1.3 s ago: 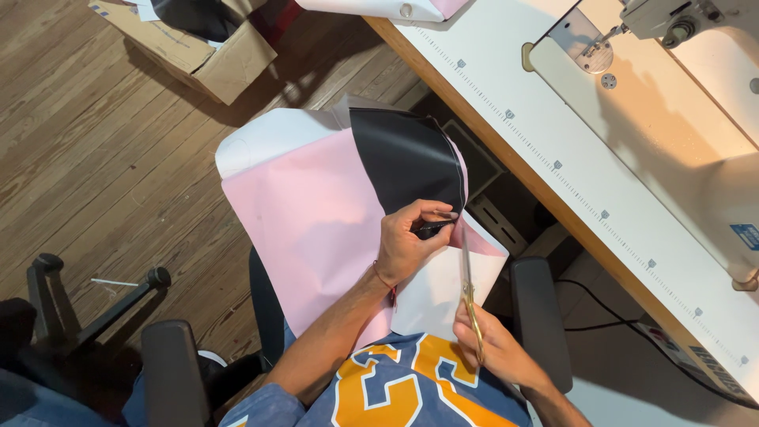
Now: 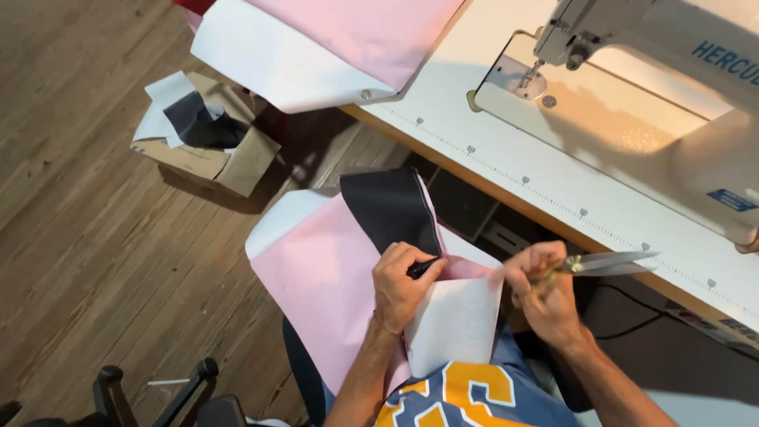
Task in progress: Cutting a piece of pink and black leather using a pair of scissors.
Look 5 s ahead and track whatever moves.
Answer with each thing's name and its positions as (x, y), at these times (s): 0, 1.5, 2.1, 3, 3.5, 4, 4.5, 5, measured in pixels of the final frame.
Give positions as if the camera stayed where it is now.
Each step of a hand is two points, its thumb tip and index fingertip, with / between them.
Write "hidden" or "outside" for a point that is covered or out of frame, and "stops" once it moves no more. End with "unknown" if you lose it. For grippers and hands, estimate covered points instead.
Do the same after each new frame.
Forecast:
gold-handled scissors: (576, 266) (462, 319) (490, 302) (521, 246) (513, 236) (484, 321) (475, 321) (477, 320)
left hand: (445, 265)/(433, 266) (444, 268)/(439, 263) (439, 267)/(435, 264) (445, 259)/(440, 257) (442, 270)/(437, 268) (450, 262)/(448, 257) stops
right hand: (510, 275)/(531, 270) (463, 351)/(458, 363) (477, 330)/(476, 341) (461, 266)/(494, 264) (464, 271)/(494, 257) (501, 347)/(487, 363) (485, 351)/(477, 368) (475, 354)/(476, 364)

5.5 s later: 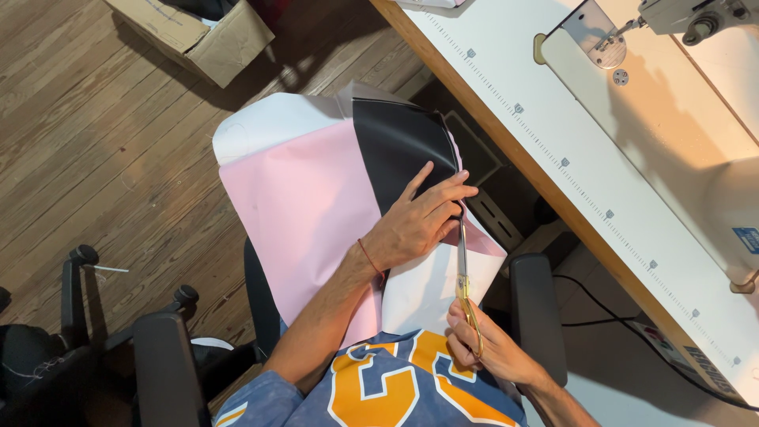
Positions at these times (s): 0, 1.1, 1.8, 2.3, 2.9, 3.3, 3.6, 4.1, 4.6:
gold-handled scissors: (463, 283) (465, 283) (549, 225) (589, 233) (463, 288) (459, 286) (459, 285) (475, 279) (532, 248)
right hand: (461, 315)/(446, 323) (461, 311)/(454, 325) (470, 226)/(510, 232) (523, 226)/(545, 241) (469, 318)/(450, 329) (454, 317)/(446, 329) (458, 315)/(442, 325) (461, 306)/(457, 321) (471, 248)/(503, 231)

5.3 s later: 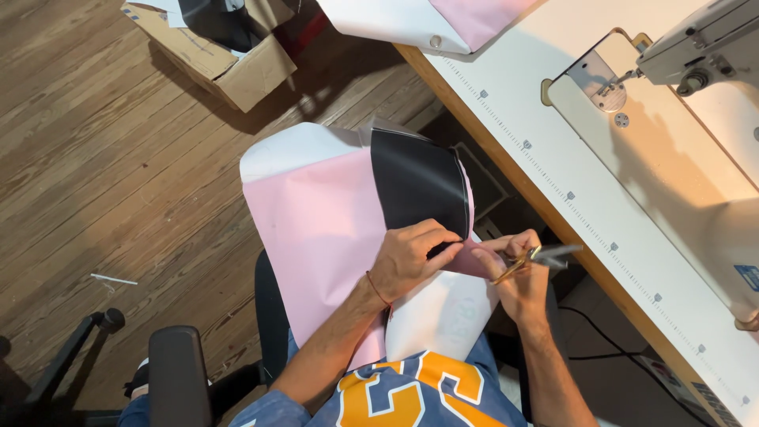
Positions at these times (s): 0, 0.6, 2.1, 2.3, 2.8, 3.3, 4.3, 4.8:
gold-handled scissors: (534, 255) (475, 314) (466, 301) stops
right hand: (474, 250)/(508, 259) (475, 338)/(467, 347) (457, 329)/(452, 342) (457, 332)/(458, 342) (470, 323)/(461, 334) (461, 327)/(457, 340) (458, 335)/(461, 337) (460, 327)/(462, 336)

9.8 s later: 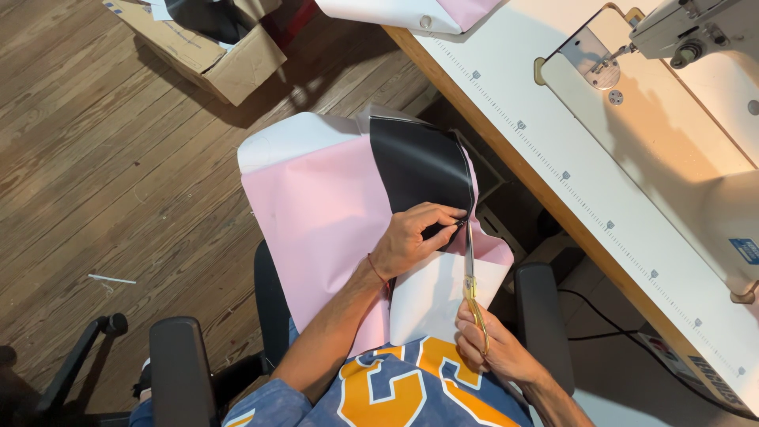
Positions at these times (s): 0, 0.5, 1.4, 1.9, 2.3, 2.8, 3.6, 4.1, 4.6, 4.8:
gold-handled scissors: (471, 286) (531, 264) (488, 254) (494, 242) (570, 248) (469, 296) (456, 282) stops
left hand: (451, 236)/(454, 227) (447, 228)/(447, 220) (441, 221)/(444, 214) (447, 220)/(449, 212) (445, 225)/(448, 217) (449, 222)/(453, 217) (453, 223)/(457, 215) (454, 224)/(458, 216) (457, 231)/(460, 224) (460, 229)/(465, 222)
right hand: (465, 315)/(465, 328) (484, 303)/(500, 293) (451, 240)/(479, 241) (467, 234)/(489, 233) (510, 250)/(525, 257) (469, 326)/(452, 329) (454, 308)/(442, 319) (443, 311)/(438, 316) (431, 316)/(435, 316) (435, 310)/(438, 316)

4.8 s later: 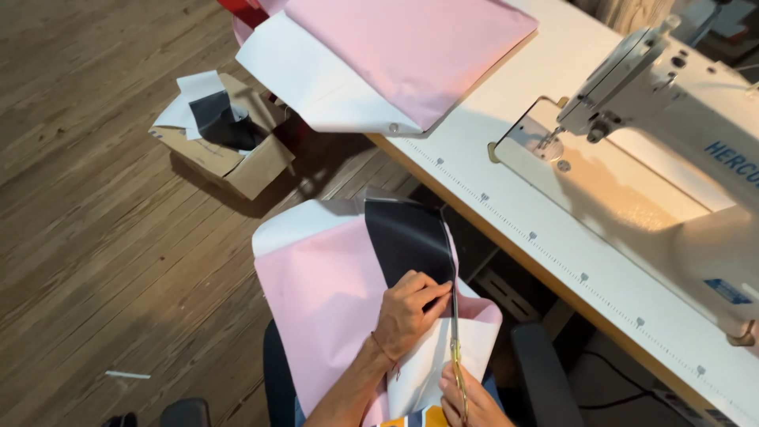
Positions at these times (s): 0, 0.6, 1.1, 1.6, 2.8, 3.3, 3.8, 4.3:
gold-handled scissors: (455, 349) (455, 349) (455, 346) (455, 347) (523, 289) (523, 286) (468, 366) (462, 358)
left hand: (447, 296)/(450, 288) (447, 294)/(450, 288) (442, 292)/(447, 281) (444, 294)/(448, 283) (433, 287)/(432, 285) (442, 292)/(440, 294) stops
right hand: (442, 383)/(446, 390) (452, 375)/(438, 386) (446, 384)/(449, 391) (444, 380)/(446, 391) (455, 291)/(488, 297) (474, 289)/(501, 297) (473, 396)/(465, 407) (463, 387)/(455, 403)

